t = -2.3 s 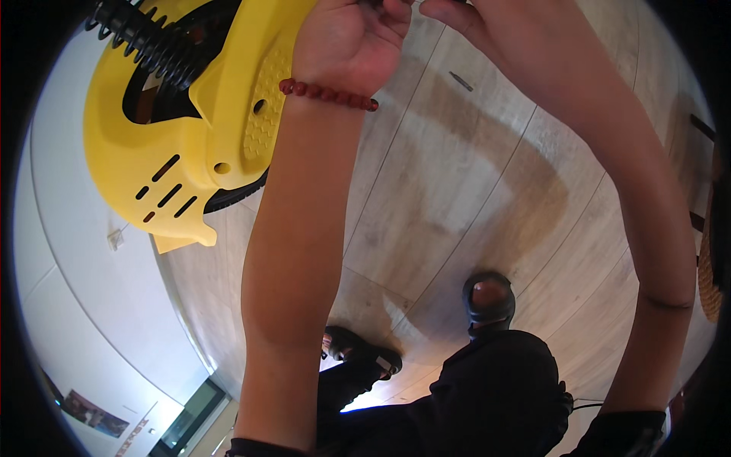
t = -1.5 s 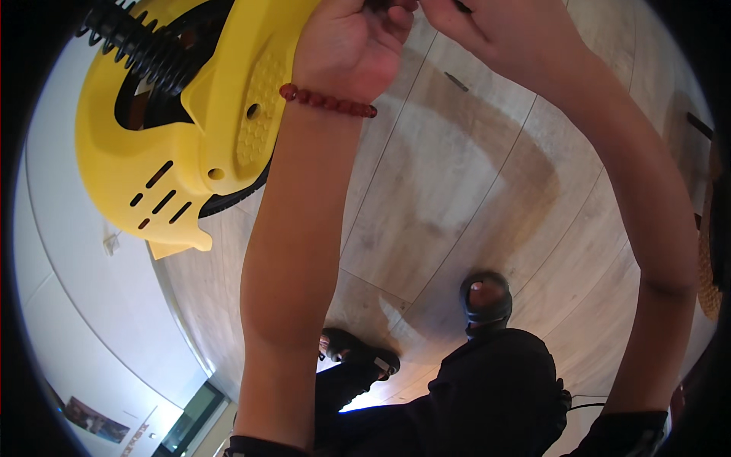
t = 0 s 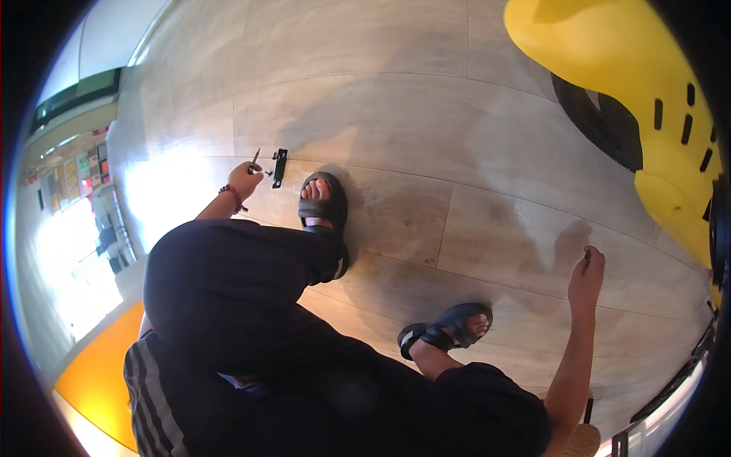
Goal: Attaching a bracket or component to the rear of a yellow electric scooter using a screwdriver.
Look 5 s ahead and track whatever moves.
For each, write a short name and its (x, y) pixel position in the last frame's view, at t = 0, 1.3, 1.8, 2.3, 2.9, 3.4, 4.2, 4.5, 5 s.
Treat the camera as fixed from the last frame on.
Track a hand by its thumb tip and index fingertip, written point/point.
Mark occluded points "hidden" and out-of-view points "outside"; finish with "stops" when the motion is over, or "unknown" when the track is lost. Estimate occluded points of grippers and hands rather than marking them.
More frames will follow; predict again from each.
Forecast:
black metal bracket: (280, 168) (280, 168) (280, 168) (280, 168) (280, 168) (280, 168) (286, 160) (283, 146) (113, 212)
black ratchet screwdriver: (250, 171) (264, 172) (270, 165) (274, 148) (276, 140) (279, 163) (279, 163) (272, 139) (221, 116)
small dark screws: (587, 257) (582, 274) (565, 268) (567, 269) (567, 264) (568, 263) (595, 274) (585, 349) hidden
left hand: (261, 174)/(258, 171) (275, 162)/(275, 166) (277, 162)/(271, 166) (282, 147)/(277, 149) (281, 137)/(277, 142) (282, 160)/(279, 161) (285, 160)/(281, 159) (283, 131)/(282, 135) (227, 101)/(242, 122)
right hand: (586, 260)/(587, 247) (578, 279)/(575, 267) (561, 274)/(557, 262) (562, 277)/(560, 262) (559, 272)/(558, 260) (561, 269)/(560, 257) (588, 281)/(588, 266) (580, 357)/(583, 342) outside

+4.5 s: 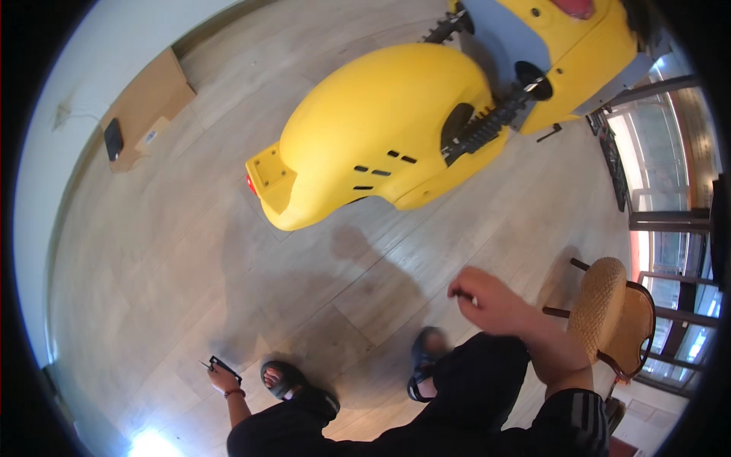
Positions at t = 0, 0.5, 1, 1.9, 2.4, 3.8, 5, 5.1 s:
black metal bracket: (226, 369) outside hidden hidden hidden hidden hidden hidden
black ratchet screwdriver: (212, 370) (200, 380) hidden hidden hidden hidden hidden hidden
left hand: (214, 360)/(215, 363) (196, 370)/(212, 375) unknown
right hand: (465, 300)/(457, 294) (506, 384)/(509, 378) (502, 451)/(495, 447) (587, 413)/(581, 409) unknown

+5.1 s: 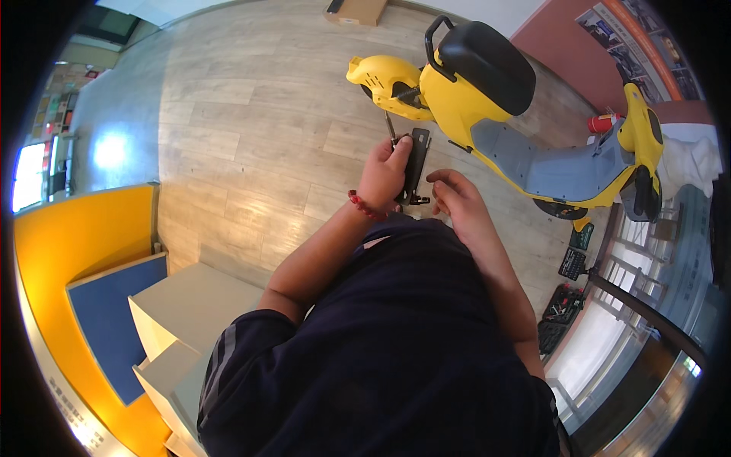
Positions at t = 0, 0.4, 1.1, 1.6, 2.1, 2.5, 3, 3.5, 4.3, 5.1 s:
black metal bracket: (417, 163) (401, 175) (363, 128) (319, 83) (312, 76) (284, 73) (239, 117) (242, 88) (219, 92) (246, 2)
black ratchet screwdriver: (395, 145) (382, 151) (341, 117) (298, 79) (290, 71) (262, 71) (221, 120) (226, 89) (208, 89) (216, 35)
small dark screws: hidden hidden hidden hidden outside (260, 4) (208, 37) hidden hidden hidden
left hand: (405, 137)/(415, 144) (392, 146)/(404, 153) (348, 107)/(363, 114) (304, 71)/(319, 73) (296, 62)/(311, 66) (267, 61)/(283, 63) (222, 111)/(234, 106) (225, 80)/(237, 79) (212, 87)/(228, 87) (217, 31)/(219, 33)
right hand: (437, 183)/(428, 180) (443, 193)/(430, 180) (397, 113)/(385, 115) (364, 64)/(355, 67) outside unknown

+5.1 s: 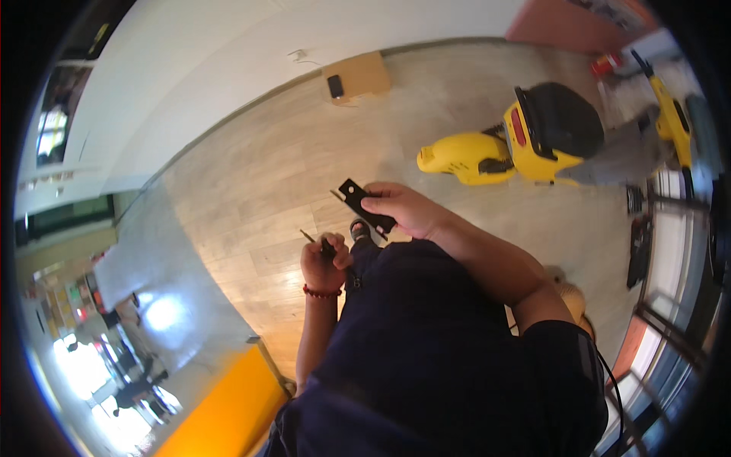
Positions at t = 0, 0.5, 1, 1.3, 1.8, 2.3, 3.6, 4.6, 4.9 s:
black metal bracket: (364, 207) (355, 219) (362, 219) (360, 200) (366, 190) (389, 169) (401, 132) (407, 165) (397, 155)
black ratchet screwdriver: (326, 250) (310, 219) (329, 212) (314, 198) (321, 192) (343, 134) (369, 138) (377, 127) (370, 122)
left hand: (317, 242)/(330, 246) (318, 202)/(323, 210) (342, 200)/(345, 206) (325, 186)/(330, 186) (330, 182)/(335, 184) (365, 134)/(366, 142) (403, 112)/(409, 137) (408, 130)/(410, 140) (401, 121)/(403, 134)
right hand: (362, 204)/(357, 209) (355, 214)/(350, 218) (364, 216)/(357, 222) (365, 195)/(358, 204) (371, 186)/(363, 191) (395, 172)/(387, 167) (393, 173)/(398, 163) (402, 190)/(395, 187) (388, 180)/(384, 178)

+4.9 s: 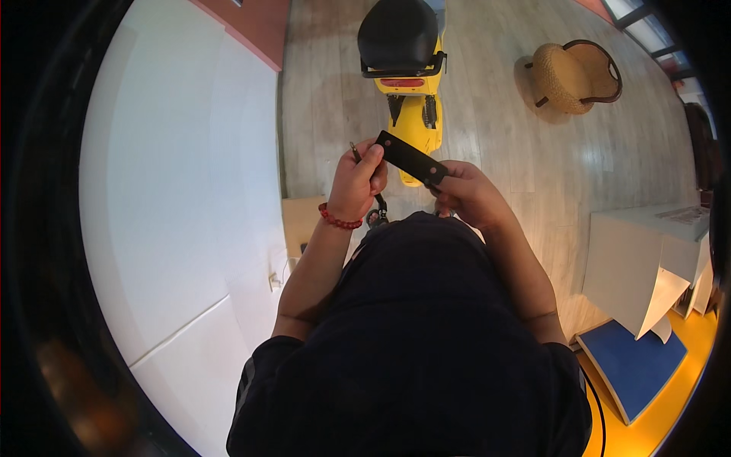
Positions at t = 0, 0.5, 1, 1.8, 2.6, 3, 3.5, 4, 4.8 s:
black metal bracket: (411, 159) (403, 180) (410, 150) (417, 146) (426, 151) (426, 146) (424, 140) (422, 145) (427, 156)
black ratchet screwdriver: (369, 179) (370, 191) (379, 173) (366, 166) (360, 159) (364, 161) (370, 169) (368, 176) (363, 174)
left hand: (377, 145)/(390, 149) (378, 153)/(397, 151) (397, 166)/(396, 162) (391, 156)/(395, 161) (385, 146)/(393, 141) (387, 141)/(394, 141) (387, 137)/(393, 152) (383, 144)/(393, 158) (366, 143)/(383, 142)
right hand: (435, 175)/(432, 180) (407, 189)/(400, 187) (407, 154)/(413, 162) (460, 130)/(444, 133) (465, 146)/(459, 131) (462, 142)/(453, 133) (462, 140)/(449, 137) (460, 143)/(449, 143) (465, 149)/(455, 149)

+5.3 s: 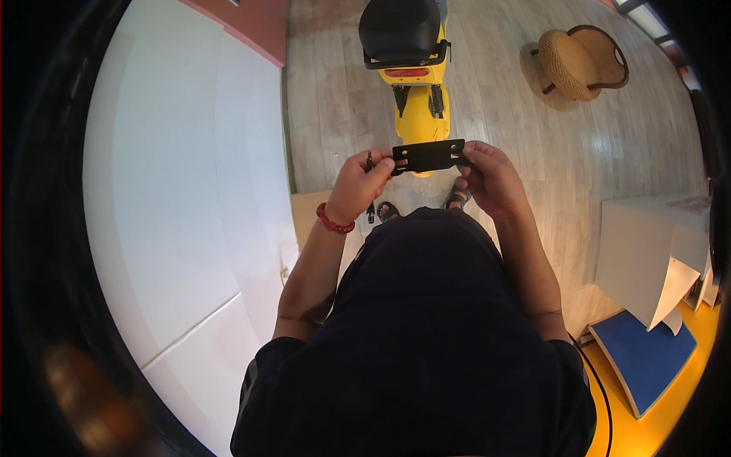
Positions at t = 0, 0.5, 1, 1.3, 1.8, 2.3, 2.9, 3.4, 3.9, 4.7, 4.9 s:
black metal bracket: (428, 157) (413, 171) (406, 149) (401, 150) (386, 141) (399, 140) (410, 85) (405, 77) stops
black ratchet screwdriver: (370, 184) (371, 180) hidden hidden hidden (374, 140) (380, 95) (381, 89) stops
left hand: (386, 162)/(397, 165) (388, 174)/(386, 180) (382, 159)/(379, 164) (379, 148)/(376, 150) (366, 141)/(362, 143) (383, 139)/(382, 142) (392, 88)/(392, 91) (395, 83)/(391, 81) stops
right hand: (467, 148)/(458, 150) (444, 169)/(437, 167) (425, 147)/(421, 142) (419, 153)/(421, 150) (404, 147)/(407, 148) (412, 148)/(416, 145) (424, 92)/(424, 89) (421, 83)/(420, 79) stops

